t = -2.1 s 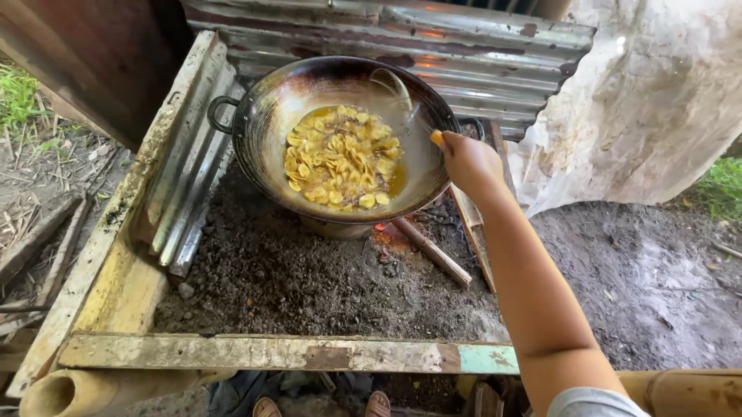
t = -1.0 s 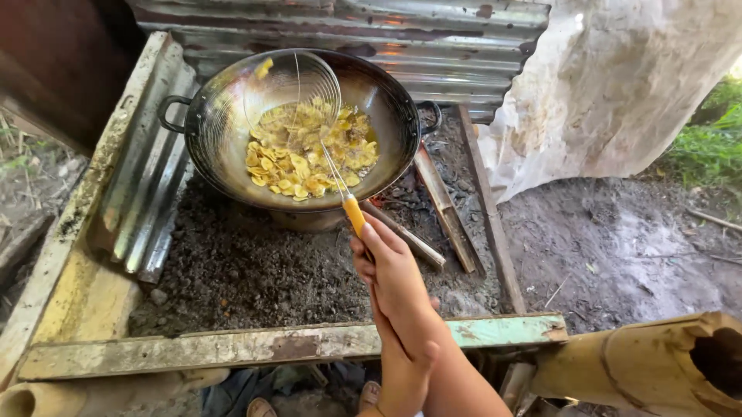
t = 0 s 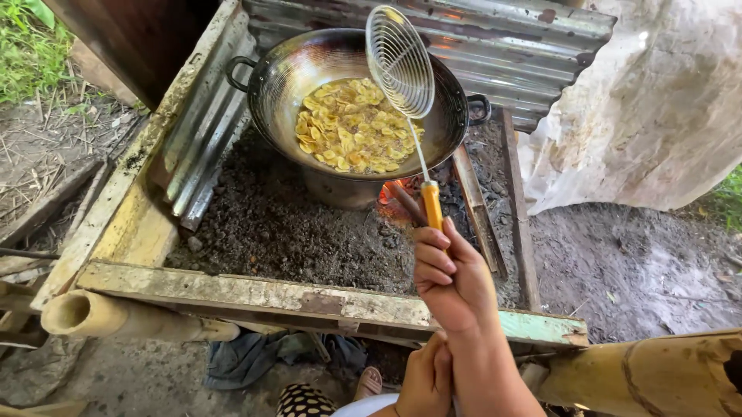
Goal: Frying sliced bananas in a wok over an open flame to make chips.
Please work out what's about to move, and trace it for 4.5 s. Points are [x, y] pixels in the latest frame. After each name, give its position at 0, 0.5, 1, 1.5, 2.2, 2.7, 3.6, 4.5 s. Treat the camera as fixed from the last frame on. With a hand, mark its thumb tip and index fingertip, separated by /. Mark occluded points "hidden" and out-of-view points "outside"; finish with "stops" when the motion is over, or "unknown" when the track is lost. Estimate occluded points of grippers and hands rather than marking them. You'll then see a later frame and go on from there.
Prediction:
wire skimmer with orange handle: [410, 119] [392, 122] [347, 172] [421, 92] [375, 131] [398, 108] [367, 113] [389, 109]
batch of yellow banana slices: [355, 127] [355, 127] [349, 137] [360, 133] [362, 136] [358, 134] [361, 139] [367, 137]
left hand: [449, 344]/[452, 340] [441, 375]/[449, 344] [314, 356]/[325, 337] [371, 339]/[376, 319] [398, 313]/[401, 293] [404, 315]/[408, 298] [414, 333]/[421, 316] [433, 316]/[439, 301]
right hand: [451, 222]/[422, 206] [412, 245]/[398, 224] [396, 202]/[392, 186] [448, 122]/[450, 116] [423, 154]/[418, 144] [446, 134]/[446, 124] [409, 134]/[401, 125] [415, 137]/[415, 129]

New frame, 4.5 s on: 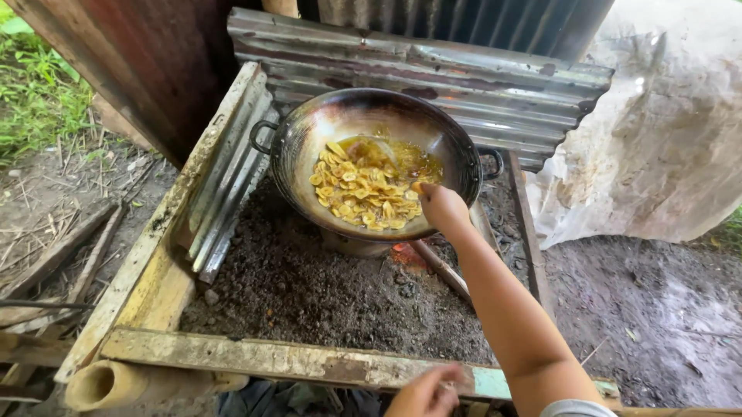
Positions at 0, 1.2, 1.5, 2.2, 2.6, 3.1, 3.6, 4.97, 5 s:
wire skimmer with orange handle: [397, 167] [422, 233] [445, 169] [375, 206] [426, 151] [388, 156] [404, 223] [429, 150] [429, 154]
batch of yellow banana slices: [371, 185] [366, 192] [369, 189] [363, 188] [356, 181] [348, 188] [353, 198] [355, 190] [356, 192]
left hand: [455, 387]/[458, 367] outside/[476, 412] outside/[469, 403] [495, 362]/[474, 319] [464, 401]/[466, 376] [423, 379]/[429, 362] [445, 391]/[452, 374] [425, 391]/[430, 368] [424, 390]/[430, 368]
right hand: [423, 194]/[423, 185] [477, 253]/[461, 240] [482, 206]/[473, 193] [412, 240]/[411, 222] [438, 173]/[443, 170] [400, 172]/[396, 168] [451, 248]/[434, 233] [441, 174]/[443, 176] [439, 178]/[441, 180]

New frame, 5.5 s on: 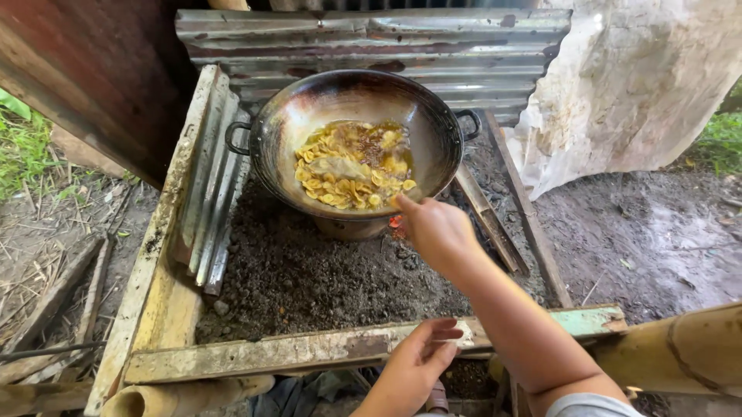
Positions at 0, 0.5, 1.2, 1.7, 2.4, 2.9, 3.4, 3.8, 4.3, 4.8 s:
wire skimmer with orange handle: [364, 181] [361, 200] [370, 150] [375, 150] [393, 186] [423, 127] [399, 166] [431, 107] [408, 104] [399, 165]
batch of yellow banana slices: [354, 168] [359, 155] [356, 162] [357, 154] [358, 146] [359, 159] [357, 153] [363, 153] [356, 165] [355, 167]
left hand: [453, 347]/[456, 327] [423, 300]/[439, 287] [442, 284]/[476, 287] [464, 270]/[456, 254] [519, 308]/[506, 289] [503, 290]/[508, 276] [473, 247]/[486, 229] [475, 269]/[511, 270] [490, 317]/[508, 309] [471, 400]/[472, 371]
right hand: [417, 214]/[401, 195] [403, 235]/[395, 222] [403, 176]/[401, 168] [413, 177]/[401, 165] [444, 202]/[428, 191] [447, 156]/[447, 150] [446, 185]/[434, 171] [454, 127]/[455, 119] [434, 122]/[434, 115] [450, 180]/[437, 167]

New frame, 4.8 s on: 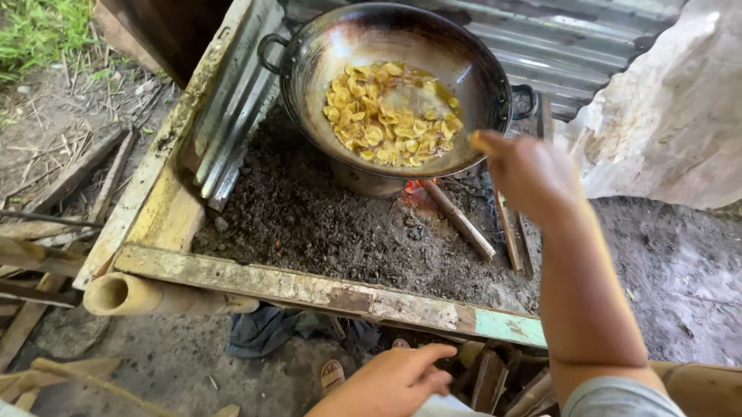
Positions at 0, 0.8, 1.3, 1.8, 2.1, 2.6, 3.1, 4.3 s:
wire skimmer with orange handle: [438, 123] [427, 113] [419, 102] [429, 102] [419, 123] [440, 145] [438, 125] [396, 113]
batch of yellow banana slices: [390, 114] [385, 108] [390, 112] [387, 103] [394, 110] [392, 114] [382, 114] [378, 124]
left hand: [445, 379]/[453, 352] [395, 377]/[395, 330] [402, 379]/[405, 343] [434, 401]/[452, 372] [439, 410]/[456, 369] outside/[445, 367] [319, 383]/[330, 336] [356, 387]/[378, 354]
right hand: [489, 153]/[479, 135] [467, 131]/[468, 120] [446, 120]/[452, 113] [462, 144]/[464, 131] [465, 164]/[456, 144] [490, 182]/[481, 163] [466, 144]/[468, 142] [440, 143]/[425, 132]

